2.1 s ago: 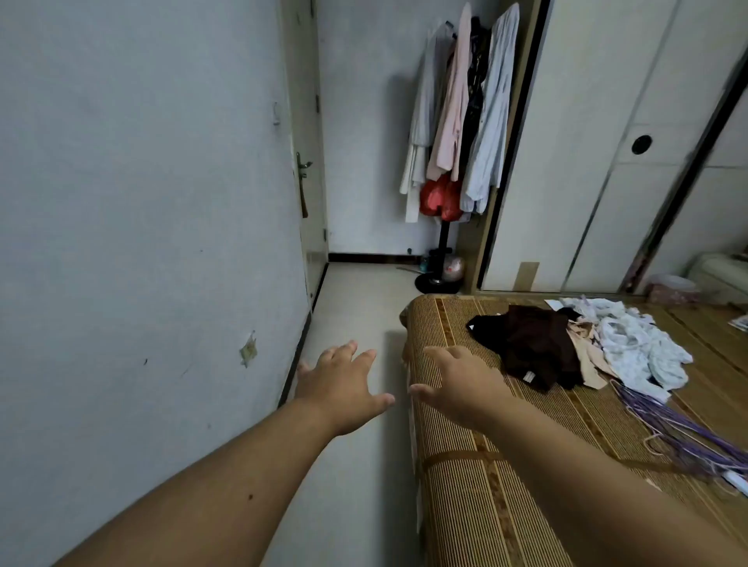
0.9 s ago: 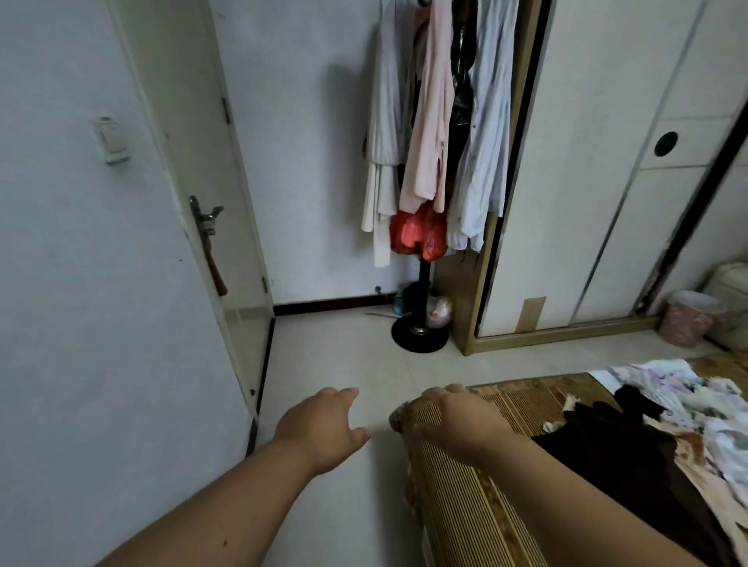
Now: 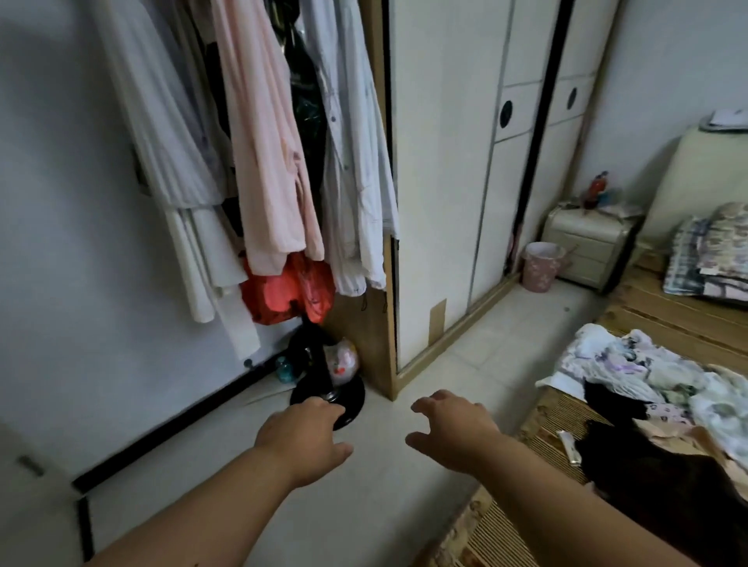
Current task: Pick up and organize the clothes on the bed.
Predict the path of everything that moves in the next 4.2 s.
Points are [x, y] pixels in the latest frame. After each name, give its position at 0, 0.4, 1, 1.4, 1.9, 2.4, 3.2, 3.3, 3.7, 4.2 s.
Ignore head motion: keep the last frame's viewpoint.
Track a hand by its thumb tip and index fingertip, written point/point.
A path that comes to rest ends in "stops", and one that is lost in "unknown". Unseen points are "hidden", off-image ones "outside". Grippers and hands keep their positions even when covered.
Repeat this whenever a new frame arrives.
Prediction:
white floral baby shirt: [722, 407] [722, 407] [722, 407] [722, 407] [722, 407] [722, 407] [722, 407] [722, 407] [722, 407] outside
left hand: [355, 438]/[346, 397] [410, 318]/[409, 302] [467, 306]/[482, 302] [533, 298]/[550, 298] [631, 285]/[646, 289] [679, 282]/[709, 290] [701, 319]/[735, 332] [700, 328]/[735, 341] [705, 372]/[743, 385] [721, 361]/[734, 370]
right hand: [402, 433]/[408, 401] [443, 332]/[451, 317] [505, 329]/[525, 331] [559, 324]/[583, 332] [639, 304]/[665, 314] [669, 305]/[692, 320] [682, 335]/[718, 355] [685, 341]/[727, 364] [707, 392]/[732, 417] [747, 381]/[731, 381]

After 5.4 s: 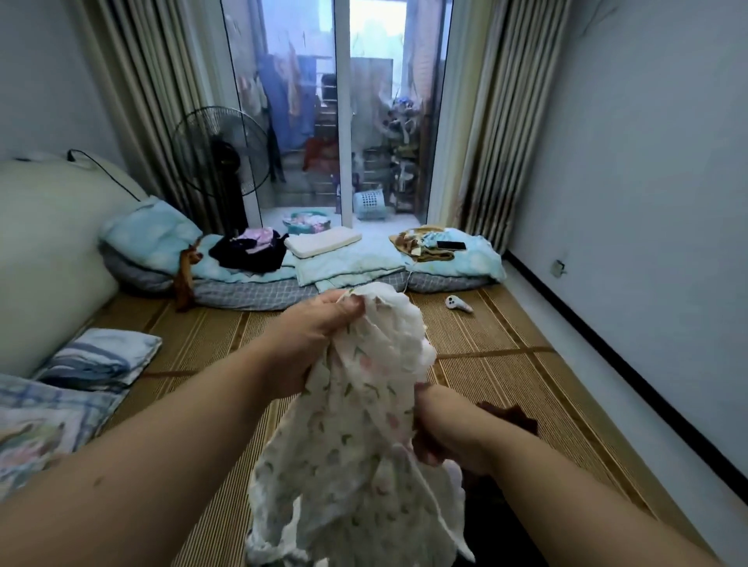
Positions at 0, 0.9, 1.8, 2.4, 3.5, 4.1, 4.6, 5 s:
white floral baby shirt: [356, 433] [361, 436] [374, 456] [369, 447] [382, 448] [375, 455] [348, 464] [317, 470]
left hand: [363, 301]/[380, 316] [287, 330]/[288, 350] [282, 359]/[305, 332] [304, 361]/[292, 369] [373, 371]/[373, 330] [353, 363]/[354, 361] [352, 370]/[368, 368] [317, 371]/[328, 370]
right hand: [388, 402]/[378, 425] [448, 342]/[456, 349] [452, 341]/[448, 345] [441, 330]/[447, 352] [394, 386]/[373, 367] [428, 458]/[423, 455] [396, 367]/[413, 361] [326, 454]/[323, 434]

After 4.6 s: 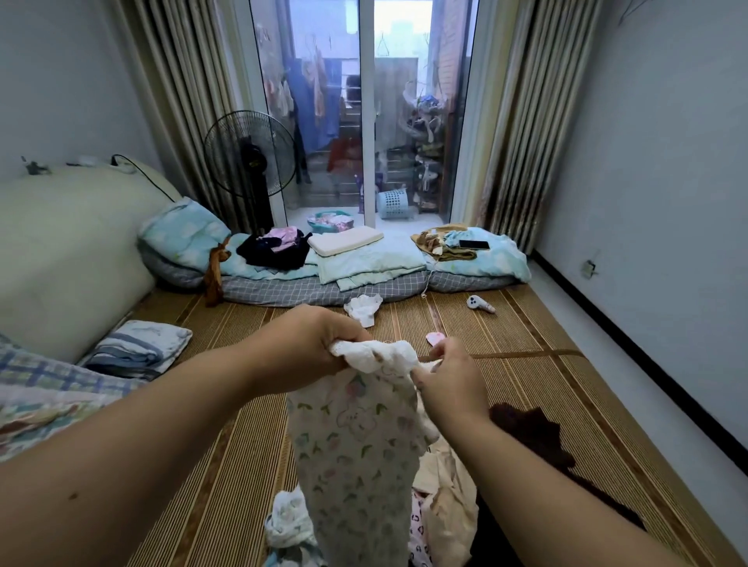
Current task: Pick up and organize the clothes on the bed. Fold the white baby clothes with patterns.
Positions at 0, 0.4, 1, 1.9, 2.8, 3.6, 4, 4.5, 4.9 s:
white floral baby shirt: [356, 450] [326, 452] [180, 431] [166, 534] outside [160, 525] [158, 542] stops
white floral baby pants: [289, 520] [289, 520] [289, 520] [289, 520] [289, 520] [289, 520] [289, 520] [289, 461] [192, 423]
left hand: [361, 360]/[377, 358] [328, 360]/[339, 359] [174, 364]/[183, 365] outside outside outside/[184, 524] [283, 557]/[293, 510] [294, 472]/[297, 478] [254, 366]/[253, 378]
right hand: [408, 360]/[424, 355] [336, 440]/[335, 421] [213, 387]/[211, 399] outside outside outside/[195, 523] [312, 534]/[331, 490] [335, 472]/[327, 473] [263, 439]/[279, 427]

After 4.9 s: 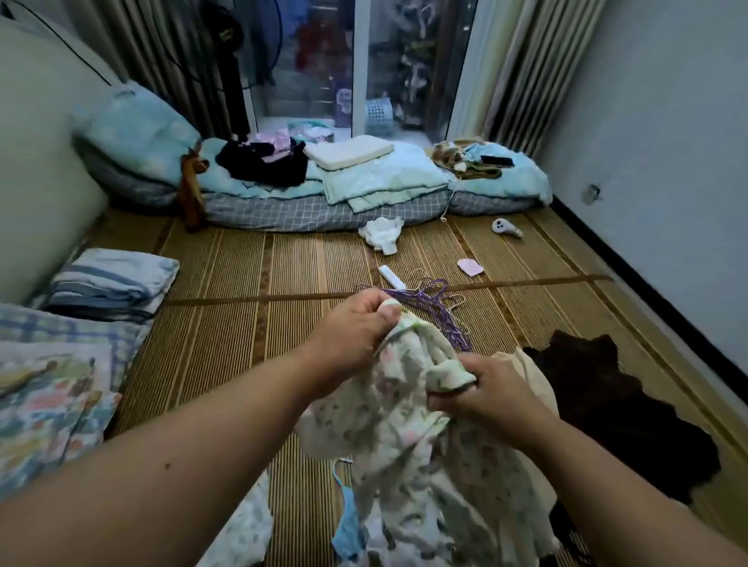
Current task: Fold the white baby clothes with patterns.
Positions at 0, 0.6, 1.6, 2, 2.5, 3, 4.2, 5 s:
white floral baby pants: [403, 409] [387, 406] [382, 461] [394, 466] [431, 435] [343, 442] [358, 437] [274, 462]
left hand: [396, 304]/[401, 322] [307, 344]/[308, 339] [432, 347]/[430, 309] [360, 353]/[392, 260] [345, 297]/[320, 326] [429, 149]/[449, 229] [341, 292]/[336, 293] [251, 512]/[254, 501]
right hand: [424, 405]/[432, 386] [487, 360]/[473, 337] [463, 334]/[464, 317] [421, 321]/[442, 299] [507, 240]/[525, 235] [386, 234]/[383, 216] [380, 273]/[351, 268] [287, 512]/[273, 488]

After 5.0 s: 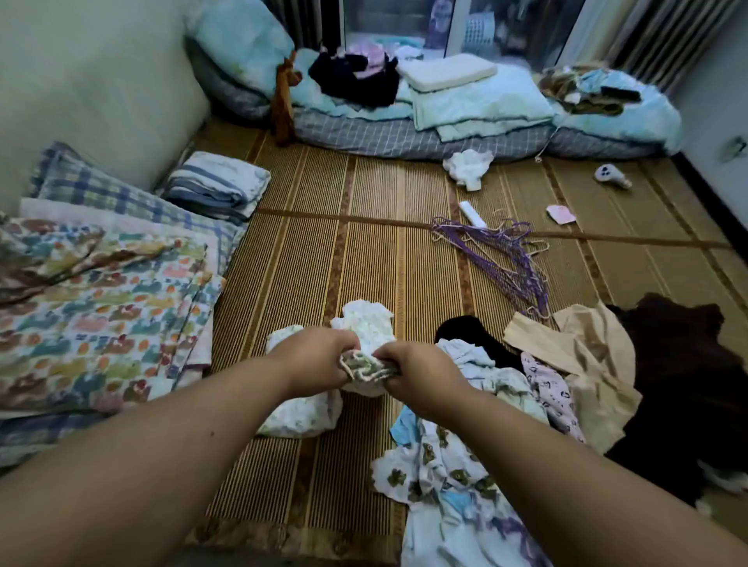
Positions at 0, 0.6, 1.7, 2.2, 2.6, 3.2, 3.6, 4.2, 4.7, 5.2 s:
white floral baby pants: [365, 345] [362, 391] [366, 379] [370, 376] [373, 381] [361, 373] [296, 389] [302, 379] stops
cream baby top: [514, 392] [514, 392] [514, 392] [514, 392] [514, 392] [514, 392] [514, 392] [514, 392] [514, 392] [536, 382]
left hand: [351, 373]/[354, 365] [364, 371]/[362, 364] [354, 421]/[360, 410] [353, 339]/[351, 327] [373, 390]/[371, 352] [360, 357]/[362, 320] [292, 357]/[289, 338] [313, 346]/[292, 314] [459, 397]/[461, 371] [528, 407]/[533, 383]
right hand: [381, 379]/[369, 360] [384, 368]/[378, 358] [381, 427]/[372, 414] [392, 347]/[392, 334] [375, 374]/[400, 339] [361, 353]/[350, 323] [310, 350]/[301, 346] [322, 341]/[326, 305] [497, 410]/[535, 390] [553, 369]/[544, 360]

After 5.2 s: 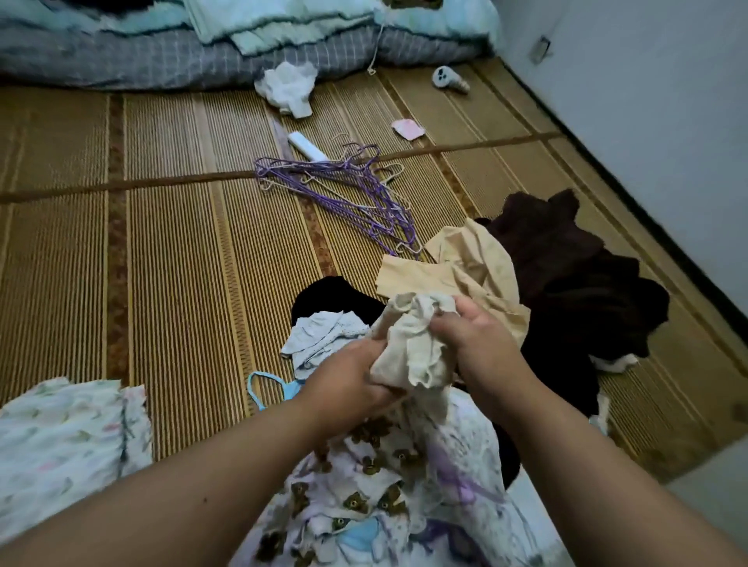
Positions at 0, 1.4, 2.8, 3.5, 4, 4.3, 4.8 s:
cream baby top: [415, 345] [21, 133] [2, 54] hidden [190, 97] [204, 28] hidden

